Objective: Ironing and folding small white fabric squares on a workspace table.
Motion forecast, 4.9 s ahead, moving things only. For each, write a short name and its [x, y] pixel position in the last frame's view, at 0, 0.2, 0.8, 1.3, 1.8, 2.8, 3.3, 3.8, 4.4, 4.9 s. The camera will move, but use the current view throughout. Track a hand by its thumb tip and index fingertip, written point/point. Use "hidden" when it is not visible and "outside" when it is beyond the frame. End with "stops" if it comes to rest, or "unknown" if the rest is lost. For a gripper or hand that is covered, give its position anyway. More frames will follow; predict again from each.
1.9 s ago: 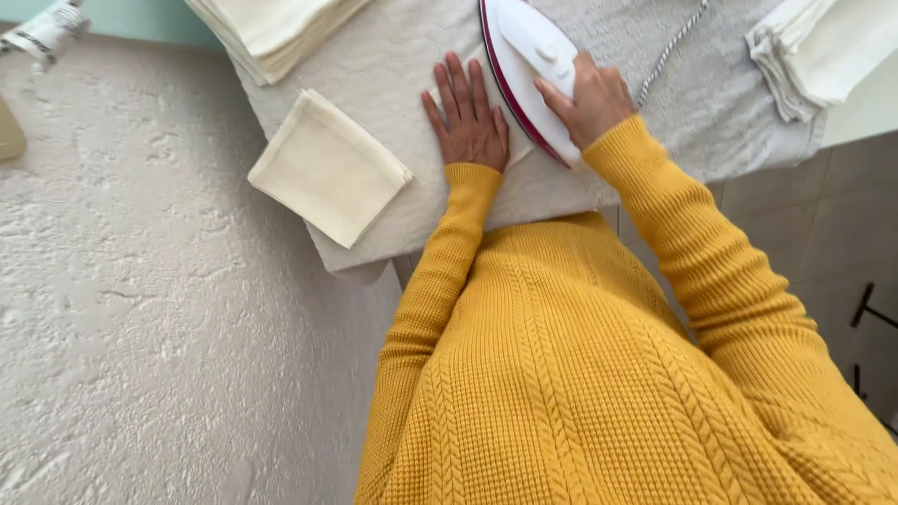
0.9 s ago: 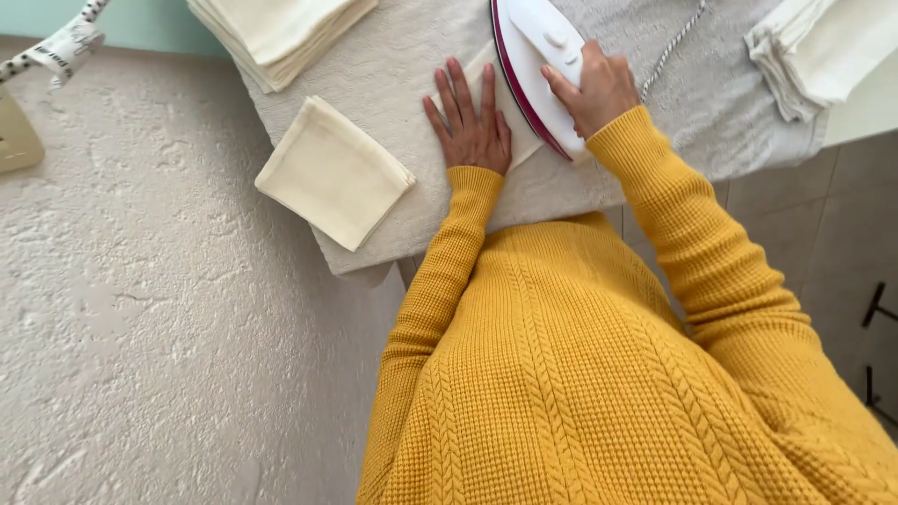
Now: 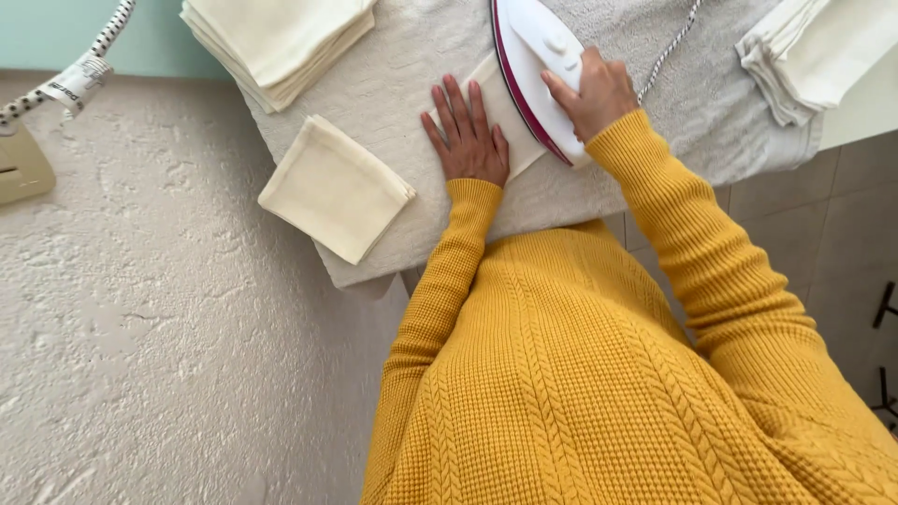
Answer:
white and magenta iron: [542, 70] [541, 68] [547, 67] [577, 69] [545, 91] [553, 94] [555, 84] [515, 86] [503, 94] [604, 37]
white fabric square: [508, 112] [507, 110] [509, 116] [501, 111] [497, 122] [499, 120] [510, 118] [514, 82] [514, 82] [494, 118]
left hand: [496, 122]/[469, 82] [494, 122]/[466, 81] [494, 127]/[464, 86] [491, 130]/[457, 92] [507, 126]/[477, 82] [509, 127]/[477, 83] [488, 149]/[456, 112] [478, 160]/[457, 131] [465, 160]/[455, 132] [452, 122]/[417, 99]
right hand: [546, 74]/[577, 71] [547, 71]/[575, 69] [549, 68]/[577, 73] [577, 68]/[602, 78] [551, 92]/[577, 89] [557, 97]/[585, 99] [561, 86]/[584, 84] [521, 103]/[550, 75] [511, 103]/[538, 88] [604, 34]/[651, 5]

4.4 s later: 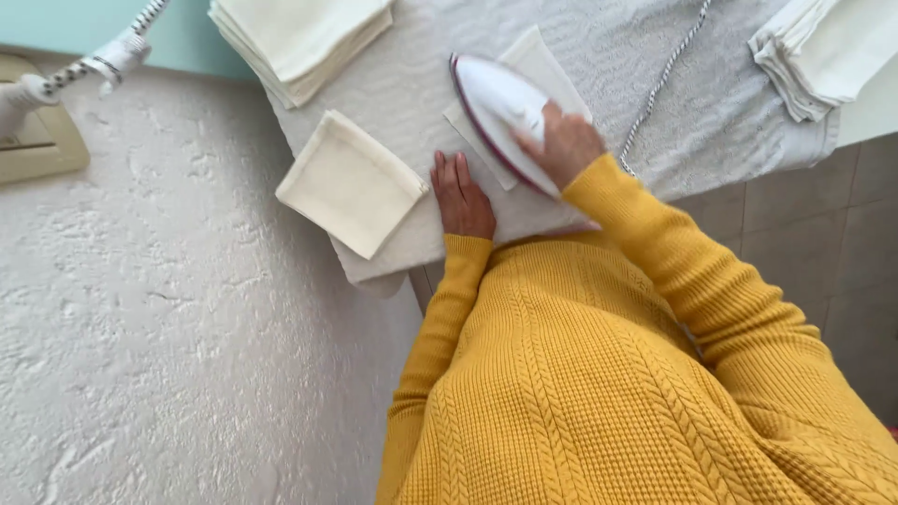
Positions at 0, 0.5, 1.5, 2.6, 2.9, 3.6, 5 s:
white and magenta iron: [509, 119] [610, 69] [668, 90] [512, 136] [506, 132] [513, 143] [511, 135]
white fabric square: [519, 108] [499, 142] [531, 134] [540, 120] stops
left hand: [468, 181]/[459, 155] [459, 142]/[427, 120] [491, 209]/[512, 197] [484, 181]/[465, 153] [488, 182]/[468, 154] [485, 177]/[466, 147] [483, 173]/[465, 144]
right hand: [515, 130]/[545, 115] [611, 67]/[659, 41] [686, 112]/[685, 93] [503, 138]/[530, 134] [495, 131]/[523, 131] [508, 142]/[533, 141] [504, 133]/[532, 136]

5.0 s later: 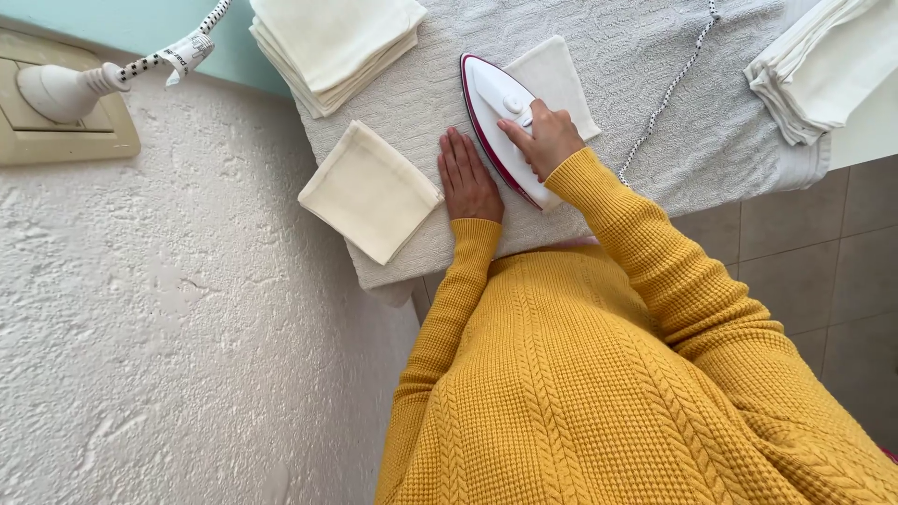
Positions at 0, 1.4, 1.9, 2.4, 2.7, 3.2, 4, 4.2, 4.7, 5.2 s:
white and magenta iron: [508, 126] [522, 133] [525, 127] [533, 122] [538, 120] [547, 121] [530, 124] [536, 127] stops
white fabric square: [539, 105] [511, 138] [512, 137] [515, 133] [516, 135] [512, 138] [498, 149] stops
right hand: [501, 124]/[528, 128] [510, 131]/[535, 137] [512, 128]/[532, 133] [516, 121]/[537, 120] [523, 116]/[542, 126] [532, 116]/[552, 122] [514, 123]/[535, 131] [519, 126]/[538, 130] stops

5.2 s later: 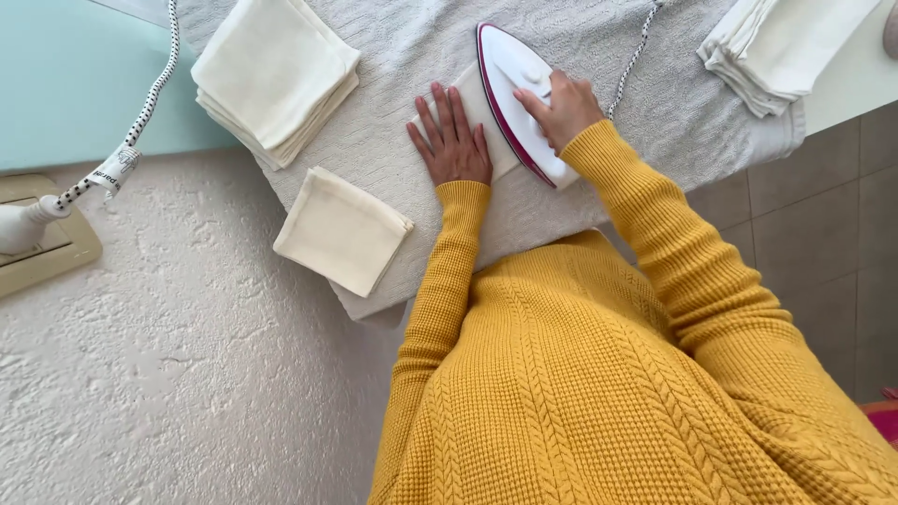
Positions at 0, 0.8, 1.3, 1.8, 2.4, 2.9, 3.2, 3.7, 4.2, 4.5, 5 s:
white and magenta iron: [523, 101] [542, 100] [562, 108] [627, 107] [652, 130] [652, 130] [652, 130] [625, 140] [634, 130] [622, 123] [614, 144]
white fabric square: [484, 123] [487, 121] [488, 117] [499, 150] [291, 275] [247, 268] [282, 312] stops
white fabric square: [275, 72] [275, 72] [275, 72] [275, 72] [275, 72] [275, 72] [275, 72] [199, 147] [215, 157] [440, 205] [465, 206]
left hand: [479, 122]/[449, 88] [484, 122]/[455, 88] [483, 120]/[451, 85] [497, 94]/[473, 77] [315, 232]/[305, 227] [298, 210]/[242, 205] [330, 73]/[309, 49] [327, 99]/[320, 83] [343, 80]/[333, 64] [488, 211]/[491, 199] [463, 144]/[441, 122]
right hand: [515, 91]/[544, 94] [534, 89]/[559, 102] [557, 98]/[580, 104] [599, 84]/[641, 52] [344, 175]/[360, 156] [332, 156]/[331, 127] [518, 107]/[525, 94] [642, 153]/[699, 115] [651, 130]/[694, 100] [630, 126]/[659, 118] [516, 142]/[525, 109]

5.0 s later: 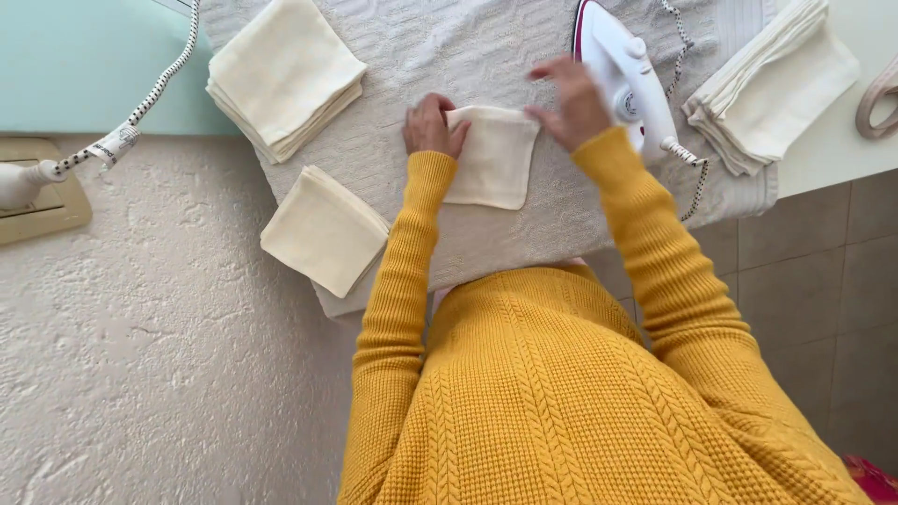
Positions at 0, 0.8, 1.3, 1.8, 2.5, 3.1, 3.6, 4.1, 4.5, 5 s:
white and magenta iron: [626, 81] [626, 81] [592, 102] [565, 104] [543, 105] [534, 95] [539, 105] [548, 104] [537, 78] [534, 84]
white fabric square: [487, 157] [494, 166] [492, 163] [532, 134] [554, 98] [564, 80] stops
left hand: [467, 129]/[445, 109] [456, 163]/[446, 152] [498, 116]/[490, 94] [493, 113]/[474, 93] [487, 106]/[468, 83] [502, 140]/[491, 113] [500, 138]/[490, 107] [503, 137]/[495, 103] stops
right hand: [523, 112]/[532, 77] [512, 111]/[509, 101] [591, 89]/[603, 96] [558, 97]/[585, 95] [542, 116]/[571, 107] [530, 101]/[566, 90] [536, 103]/[565, 85] [542, 99]/[574, 82] [536, 77]/[572, 71] [533, 87]/[569, 74]

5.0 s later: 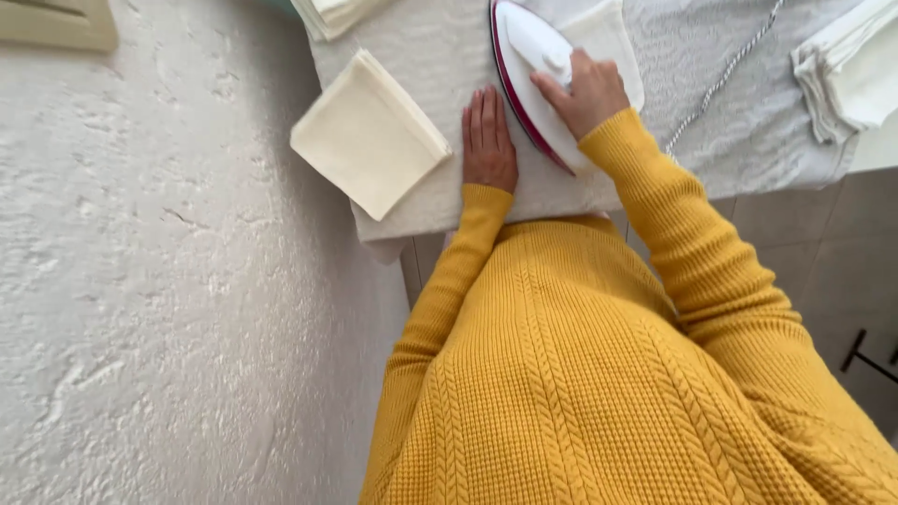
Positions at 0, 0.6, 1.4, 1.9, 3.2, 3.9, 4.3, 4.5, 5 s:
white and magenta iron: [539, 81] [545, 89] [546, 86] [547, 85] [565, 87] [559, 80] [567, 88] [568, 86] [577, 88]
white fabric square: [584, 73] [584, 73] [584, 73] [584, 73] [584, 73] [566, 81] [572, 82] stops
left hand: [499, 133]/[495, 95] [497, 131]/[492, 93] [501, 129]/[497, 90] [499, 131]/[494, 91] [500, 133]/[499, 95] [526, 123]/[504, 81] stops
right hand: [536, 85]/[571, 80] [539, 88]/[575, 90] [542, 84]/[574, 89] [541, 84]/[571, 90] [560, 73]/[595, 70] [556, 82]/[590, 86] [565, 84]/[595, 78] [565, 71]/[597, 65] [570, 72]/[605, 65]

